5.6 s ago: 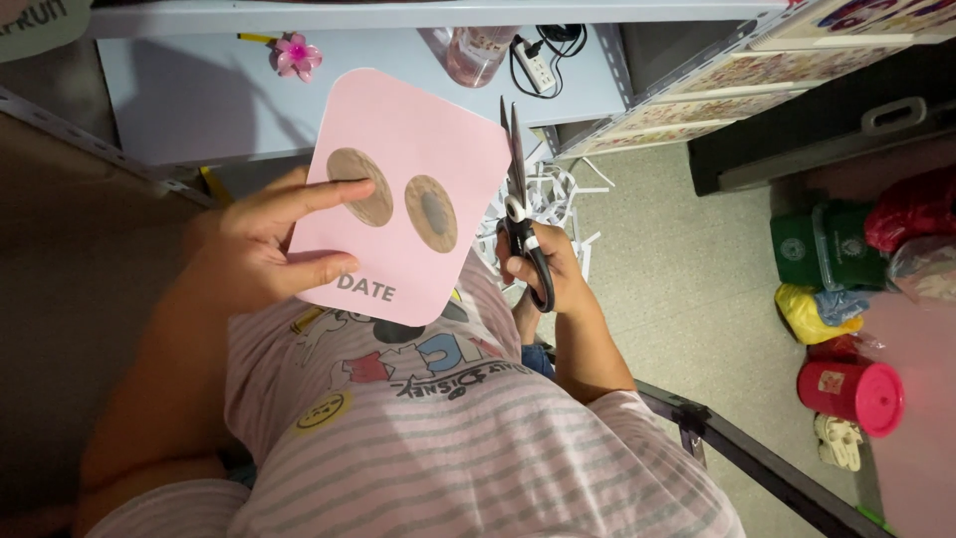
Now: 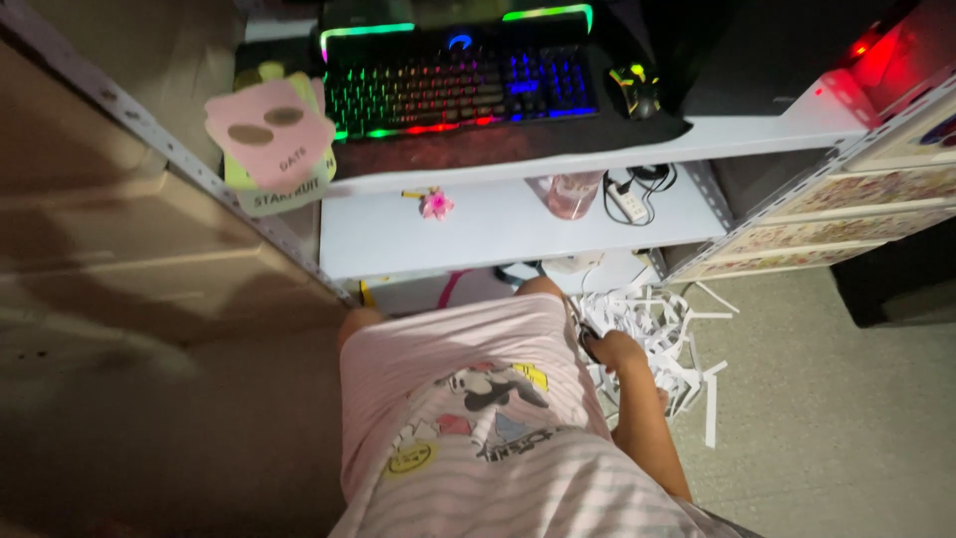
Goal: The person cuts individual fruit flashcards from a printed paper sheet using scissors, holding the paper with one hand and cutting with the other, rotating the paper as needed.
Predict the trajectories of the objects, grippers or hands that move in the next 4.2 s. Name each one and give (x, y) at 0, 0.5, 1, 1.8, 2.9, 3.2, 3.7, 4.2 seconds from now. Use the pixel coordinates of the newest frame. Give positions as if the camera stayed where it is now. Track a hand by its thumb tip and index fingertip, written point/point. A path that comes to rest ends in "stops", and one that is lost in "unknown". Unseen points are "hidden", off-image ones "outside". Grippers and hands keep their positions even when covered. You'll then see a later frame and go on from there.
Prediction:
black-handled scissors: (584, 332) (552, 276) (539, 242) (591, 232) (553, 301) (544, 315) (528, 318) (519, 305)
blackberry and lemon printed sheet: hidden (243, 204) (433, 176) (455, 207) (425, 204) (440, 201) (379, 224) (355, 245)
right hand: (582, 341)/(600, 359) (550, 295)/(549, 309) (506, 245)/(496, 253) (542, 269)/(558, 261) (526, 330)/(533, 329) (512, 352)/(516, 342) (511, 369)/(501, 348) (515, 356)/(494, 340)

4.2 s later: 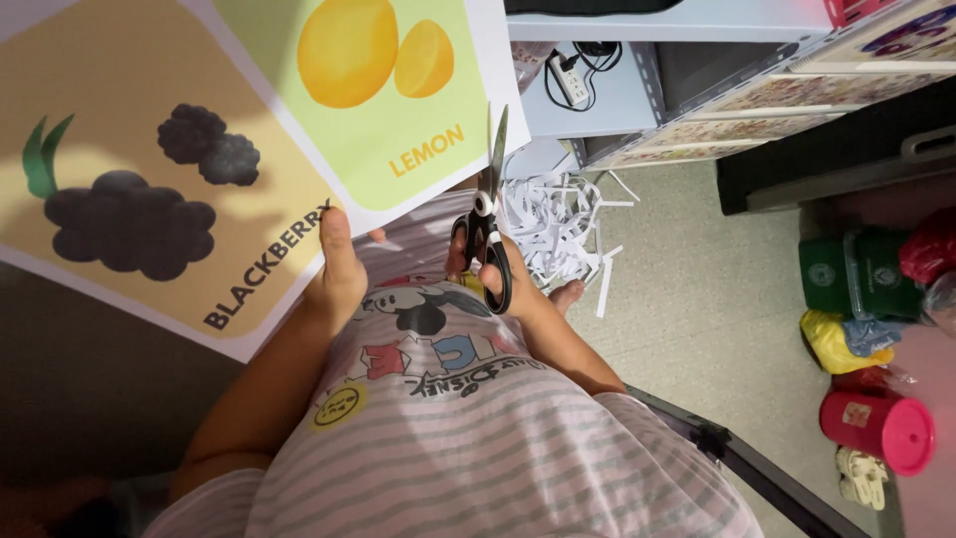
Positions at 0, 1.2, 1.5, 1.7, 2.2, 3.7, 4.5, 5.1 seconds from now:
black-handled scissors: (485, 212) (493, 216) (489, 221) (487, 225) (481, 230) (489, 228) (509, 234) (511, 231)
blackberry and lemon printed sheet: (269, 127) (273, 146) (259, 138) (253, 135) (249, 140) (279, 142) (312, 146) (319, 147)
left hand: (331, 203)/(369, 217) (329, 216)/(308, 197) (321, 219)/(276, 197) (308, 231)/(258, 207) (277, 218)/(213, 202) (289, 211)/(250, 192) (311, 226)/(270, 203) (311, 229)/(285, 202)
right hand: (483, 272)/(451, 250) (501, 270)/(458, 283) (501, 275)/(463, 288) (499, 279)/(464, 293) (494, 286)/(464, 295) (496, 288)/(464, 288) (485, 271)/(469, 280) (482, 265)/(472, 285)

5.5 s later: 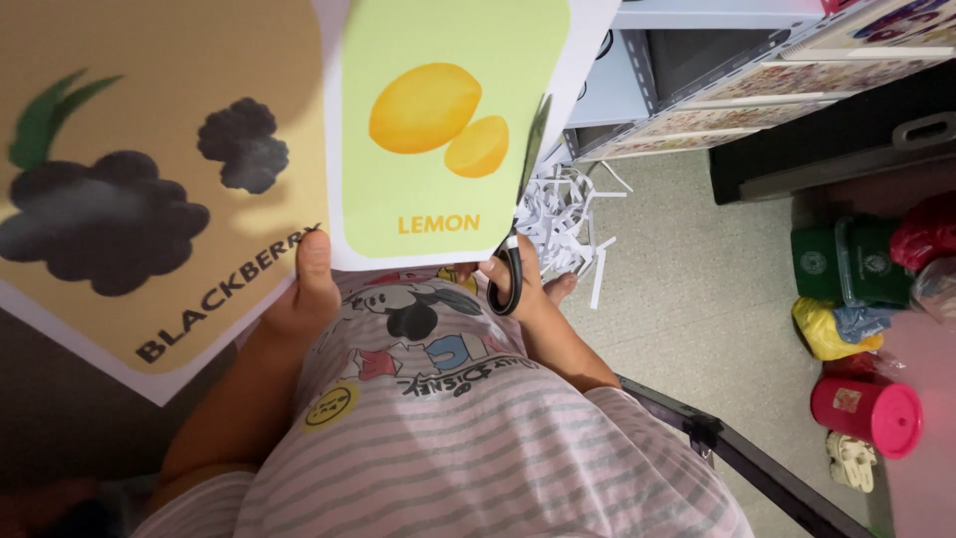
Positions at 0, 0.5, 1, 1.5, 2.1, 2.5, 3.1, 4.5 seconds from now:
black-handled scissors: (515, 221) (521, 216) (543, 195) (544, 192) (562, 181) (507, 178) (492, 204) (522, 205)
blackberry and lemon printed sheet: (329, 142) (335, 145) (361, 160) (361, 160) (378, 168) (330, 94) (346, 71) (326, 117)
left hand: (314, 234)/(281, 202) (320, 233)/(292, 207) (339, 258)/(316, 209) (341, 260)/(313, 213) (345, 245)/(325, 215) (281, 172)/(235, 138) (355, 187)/(300, 133) (346, 230)/(298, 204)
right hand: (479, 256)/(468, 268) (482, 250)/(466, 257) (487, 239)/(473, 241) (486, 237)/(475, 236) (495, 219)/(486, 215) (470, 228)/(461, 242) (458, 248)/(443, 249) (486, 262)/(464, 234)

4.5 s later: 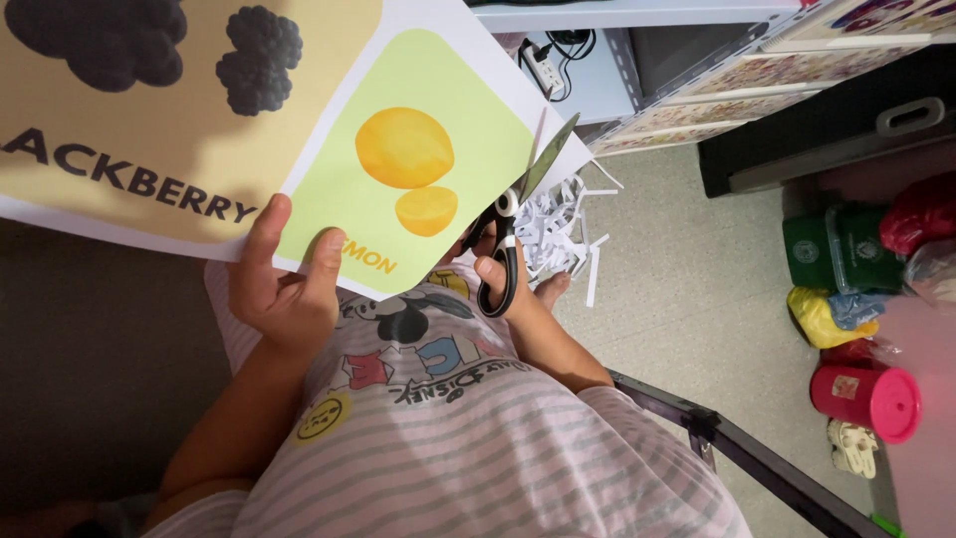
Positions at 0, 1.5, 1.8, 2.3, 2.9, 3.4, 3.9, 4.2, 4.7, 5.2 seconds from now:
black-handled scissors: (508, 206) (510, 201) (507, 201) (498, 205) (494, 211) (487, 215) (477, 226) (474, 229) stops
blackberry and lemon printed sheet: (306, 127) (322, 122) (314, 121) (290, 106) (271, 92) (253, 91) (243, 99) stops
left hand: (332, 239)/(280, 215) (343, 241)/(291, 216) (335, 237)/(283, 213) (312, 225)/(240, 197) (266, 201)/(204, 165) (242, 183)/(168, 136) (209, 170)/(129, 101) (200, 154)/(116, 87) (199, 151)/(125, 79) (193, 150)/(118, 80)
right hand: (474, 265)/(452, 238) (509, 258)/(454, 227) (517, 256)/(451, 237) (510, 262)/(452, 258) (503, 269)/(462, 275) (497, 272)/(460, 283) (487, 281)/(463, 291) (485, 284)/(464, 295) stops

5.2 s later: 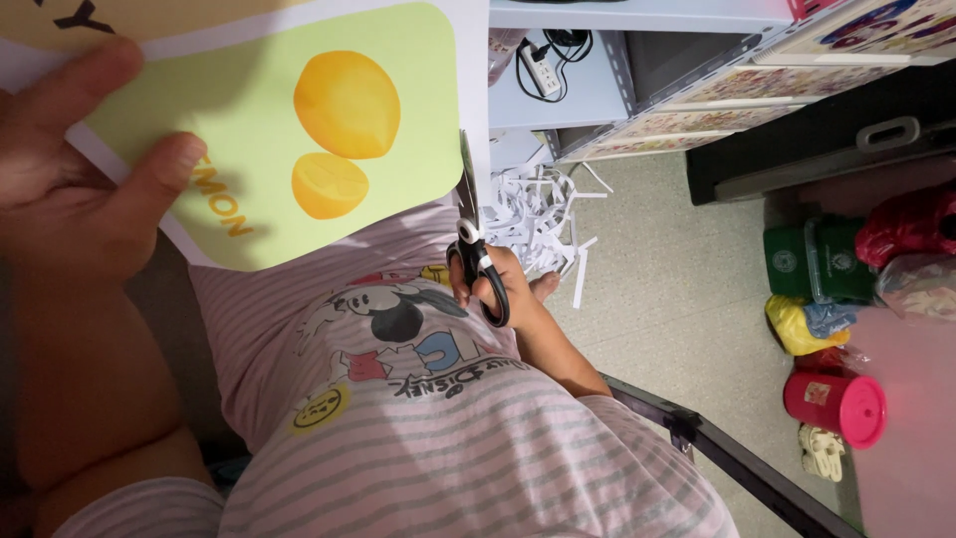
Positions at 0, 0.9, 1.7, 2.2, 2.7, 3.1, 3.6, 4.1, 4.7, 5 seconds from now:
black-handled scissors: (471, 233) (480, 227) (497, 238) (493, 235) (488, 232) (489, 229) (487, 228) (496, 230) (485, 218) (473, 226)
blackberry and lemon printed sheet: (246, 82) (289, 91) (318, 108) (314, 101) (306, 98) (304, 98) (308, 103) (332, 125) (331, 88) (379, 64)
left hand: (192, 135)/(118, 60) (233, 162)/(174, 105) (260, 179)/(219, 124) (253, 173)/(207, 113) (248, 174)/(202, 117) (248, 178)/(206, 123) (249, 179)/(207, 128) (268, 188)/(237, 143) (240, 147)/(188, 75) (344, 246)/(322, 172)
right hand: (480, 288)/(461, 295) (477, 277)/(456, 281) (490, 281)/(458, 278) (487, 280)/(457, 279) (485, 281)/(457, 281) (483, 276)/(457, 273) (482, 273)/(464, 281) (490, 272)/(461, 278) (481, 267)/(463, 278) (460, 246)/(444, 266)

